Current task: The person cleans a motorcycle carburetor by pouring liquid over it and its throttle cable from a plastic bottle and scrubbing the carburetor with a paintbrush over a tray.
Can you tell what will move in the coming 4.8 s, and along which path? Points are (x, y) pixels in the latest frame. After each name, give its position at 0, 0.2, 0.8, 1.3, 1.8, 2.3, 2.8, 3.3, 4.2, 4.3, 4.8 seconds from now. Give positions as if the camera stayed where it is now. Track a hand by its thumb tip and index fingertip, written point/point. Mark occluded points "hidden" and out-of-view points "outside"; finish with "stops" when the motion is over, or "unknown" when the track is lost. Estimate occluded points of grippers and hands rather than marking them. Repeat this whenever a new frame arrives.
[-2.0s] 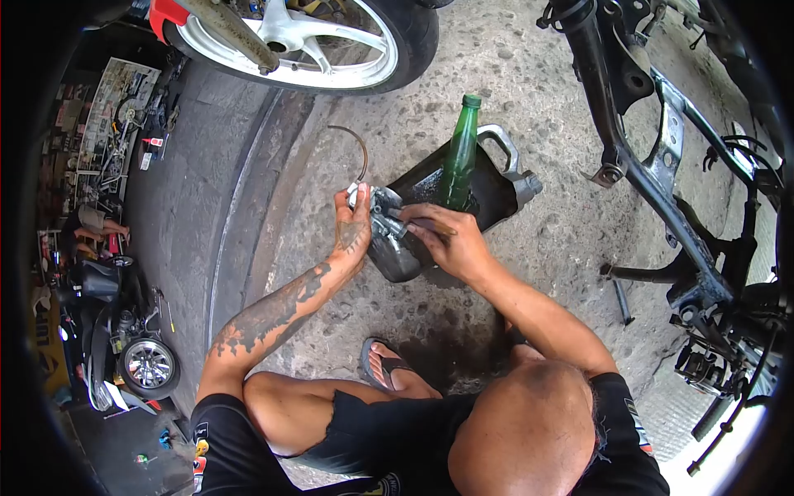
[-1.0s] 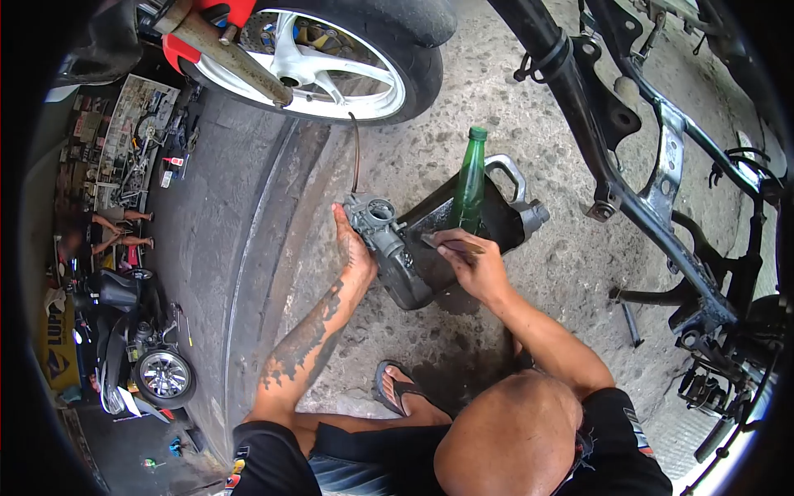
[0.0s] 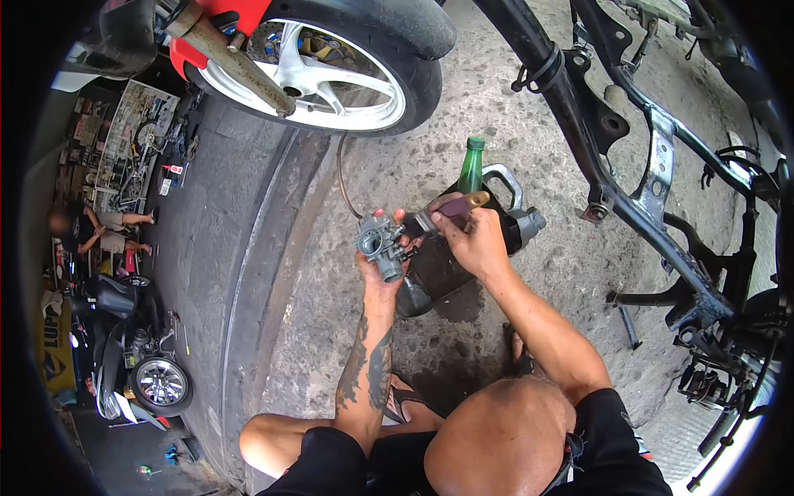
metal carburetor with attached cable: (382, 244) (385, 245) (380, 249) (388, 248) (404, 254) (394, 250) (391, 246) (392, 247) (406, 248) (407, 245) (415, 240)
purple-handled paintbrush: (447, 211) (442, 214) (434, 239) (449, 221) (465, 199) (456, 239) (459, 231) (453, 236) (474, 220) (480, 217) (479, 204)
left hand: (364, 249)/(379, 215) (367, 246)/(384, 214) (360, 245)/(374, 227) (355, 240)/(377, 221) (369, 229)/(403, 222) (379, 232)/(396, 221) (382, 225)/(394, 221) (381, 226)/(397, 220) (381, 229)/(402, 214) (369, 231)/(395, 209) (392, 224)/(423, 211)
right hand: (434, 218)/(433, 211) (434, 217)/(432, 215) (423, 245)/(425, 242) (438, 229)/(437, 225) (454, 205)/(454, 202) (443, 244)/(442, 241) (447, 232)/(446, 224) (435, 242)/(432, 233) (462, 222)/(460, 218) (465, 219)/(463, 216) (461, 205)/(461, 202)

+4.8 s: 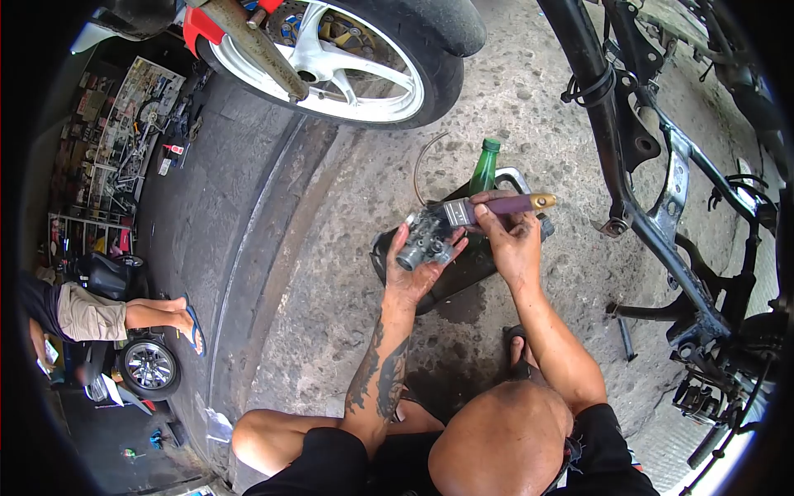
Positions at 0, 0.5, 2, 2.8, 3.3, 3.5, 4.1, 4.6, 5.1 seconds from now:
metal carburetor with attached cable: (426, 238) (411, 231) (388, 233) (395, 230) (386, 225) (372, 225) (385, 227) stops
purple-handled paintbrush: (496, 207) (486, 224) (475, 221) (456, 239) (446, 243) (466, 255) (467, 238) (467, 209) (450, 208)
left hand: (403, 220)/(435, 209) (379, 223)/(431, 203) (354, 237)/(405, 199) (369, 230)/(389, 214) (356, 227)/(387, 203) (351, 227)/(392, 197) (366, 228)/(403, 200) (378, 237)/(423, 212) (374, 225)/(409, 206)
right hand: (478, 207)/(478, 203) (467, 228)/(465, 219) (454, 227)/(453, 217) (439, 240)/(438, 233) (430, 248)/(428, 241) (444, 251)/(442, 242) (452, 237)/(451, 232) (450, 216)/(452, 211) (430, 220)/(431, 214)

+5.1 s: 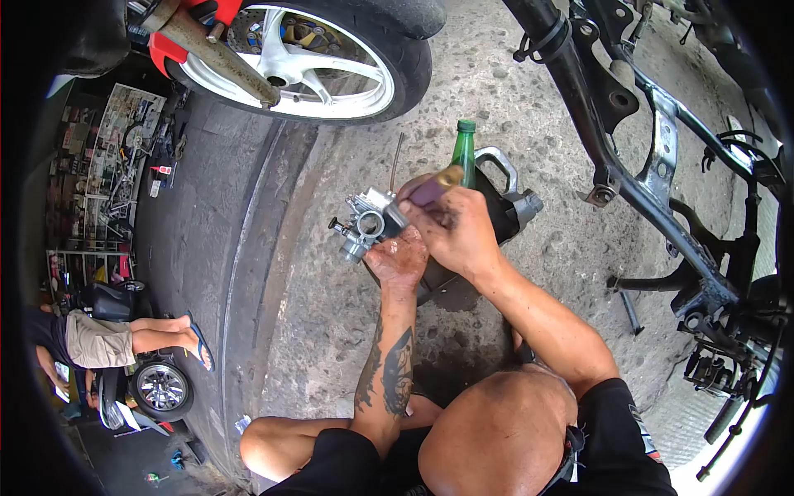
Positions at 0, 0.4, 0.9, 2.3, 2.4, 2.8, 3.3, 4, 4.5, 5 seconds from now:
metal carburetor with attached cable: (366, 223) (371, 222) (377, 216) (385, 217) (383, 218) (394, 223) (387, 219) (382, 222) (379, 228) (368, 238)
purple-handled paintbrush: (426, 195) (448, 231) (445, 224) (450, 210) (460, 197) (463, 224) (450, 253) (442, 267) (432, 292) (432, 292)
green plastic bottle: (463, 157) (463, 157) (463, 157) (463, 157) (463, 157) (463, 157) (463, 157) (463, 157) (416, 200) (419, 203)
left hand: (356, 222)/(390, 199) (359, 224)/(389, 195) (348, 225)/(392, 195) (355, 233)/(375, 207) (352, 232)/(375, 211) (368, 234)/(386, 220) (357, 226)/(380, 216) (356, 227)/(371, 215) (343, 229)/(377, 206) (335, 235)/(365, 210)
right hand: (406, 210)/(407, 204) (430, 234)/(430, 226) (423, 225)/(422, 220) (431, 216)/(432, 210) (450, 200)/(451, 197) (446, 228)/(445, 223) (441, 256)/(432, 245) (450, 265)/(438, 253) (460, 195)/(447, 157) (443, 210)/(437, 198)

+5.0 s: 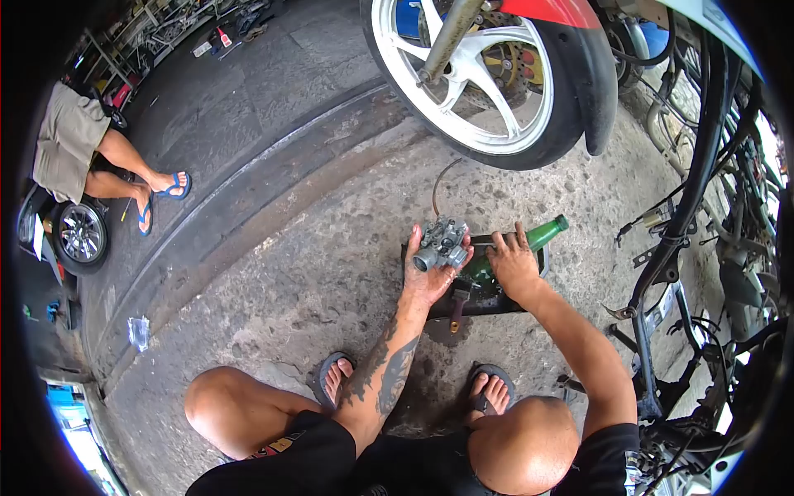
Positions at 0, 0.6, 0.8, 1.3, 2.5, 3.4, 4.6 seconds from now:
metal carburetor with attached cable: (442, 246) (461, 264) (474, 274) (484, 273) (483, 286) (497, 256) (490, 274)
green plastic bottle: (511, 249) (506, 193) (535, 237) (554, 241) (513, 206) (511, 223) (556, 237)
left hand: (416, 224)/(453, 223) (426, 236)/(460, 234) (446, 237)/(479, 236) (467, 239)/(496, 238) (482, 241)/(506, 235) (504, 262)/(504, 238) (487, 236)/(499, 234)
right hand: (496, 260)/(493, 248) (524, 217)/(561, 166) (553, 248)/(589, 206) (578, 249)/(608, 206) (525, 210)/(561, 166) (518, 234)/(551, 194) (568, 243)/(604, 193)

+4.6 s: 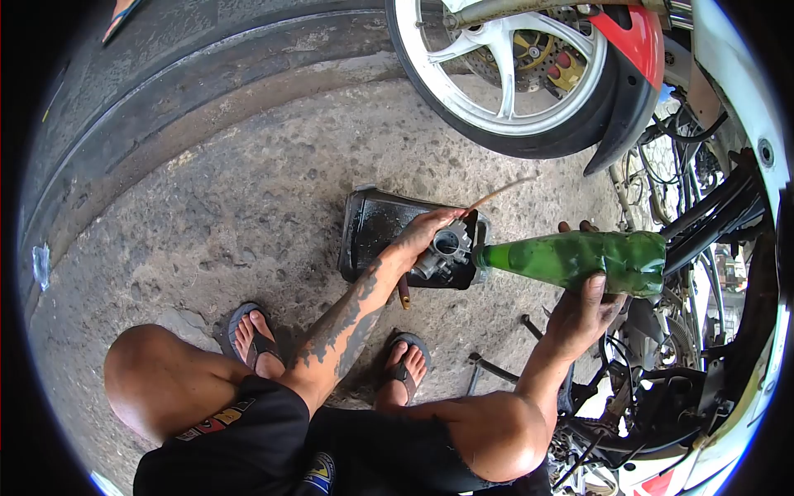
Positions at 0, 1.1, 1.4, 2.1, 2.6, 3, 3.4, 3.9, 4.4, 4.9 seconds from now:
metal carburetor with attached cable: (445, 249) (449, 244) (449, 257) (449, 241) (453, 236) (459, 244) (459, 243) (468, 238) (468, 229) (452, 233)
green plastic bottle: (581, 262) (590, 254) (605, 263) (608, 266) (580, 274) (576, 269) (592, 276) (595, 267) (593, 256) (609, 273)
left hand: (454, 210)/(463, 210) (441, 203)/(472, 218) (454, 219)/(480, 231) (444, 200)/(474, 211) (440, 196)/(469, 212) (444, 202)/(469, 217) (452, 203)/(473, 221) (454, 198)/(478, 220) (455, 203)/(481, 207) (431, 199)/(461, 207)
right hand: (598, 276)/(619, 233) (614, 271)/(632, 230) (632, 278)/(651, 234) (634, 290)/(658, 233) (593, 298)/(620, 240) (580, 292)/(614, 228) (605, 310)/(636, 238) (611, 283)/(639, 236) (616, 278)/(640, 231) (634, 302)/(656, 251)

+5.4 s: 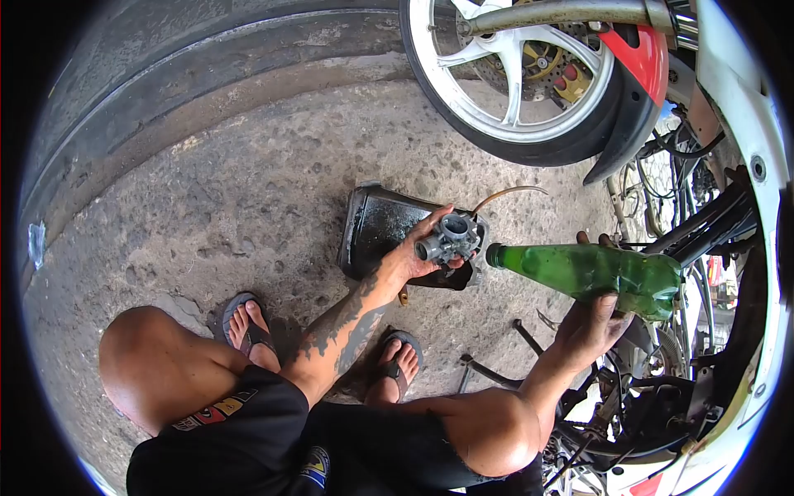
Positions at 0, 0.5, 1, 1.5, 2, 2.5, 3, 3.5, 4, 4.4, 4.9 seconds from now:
metal carburetor with attached cable: (449, 239) (459, 249) (461, 254) (475, 233) (479, 241) (467, 243) (457, 228) (454, 232) (462, 228) (472, 233) (470, 232)
green plastic bottle: (591, 274) (583, 268) (584, 273) (600, 268) (612, 270) (596, 252) (605, 276) (609, 279) (597, 284) (595, 290) (580, 271)
left hand: (444, 199)/(471, 224) (460, 216)/(464, 215) (470, 217)/(476, 222) (486, 255)/(482, 198) (479, 267)/(492, 212) (471, 234)/(463, 199) (440, 201)/(480, 214) (442, 205)/(479, 215) (440, 205)/(461, 208) (451, 208)/(466, 211) (449, 200)/(458, 205)
right hand: (610, 297)/(635, 247) (598, 289)/(625, 238) (595, 294)/(625, 243) (615, 290)/(643, 238) (634, 285)/(659, 243) (620, 272)/(640, 230) (637, 295)/(652, 252) (640, 303)/(658, 259) (617, 311)/(645, 257) (607, 316)/(638, 258) (586, 302)/(625, 235)

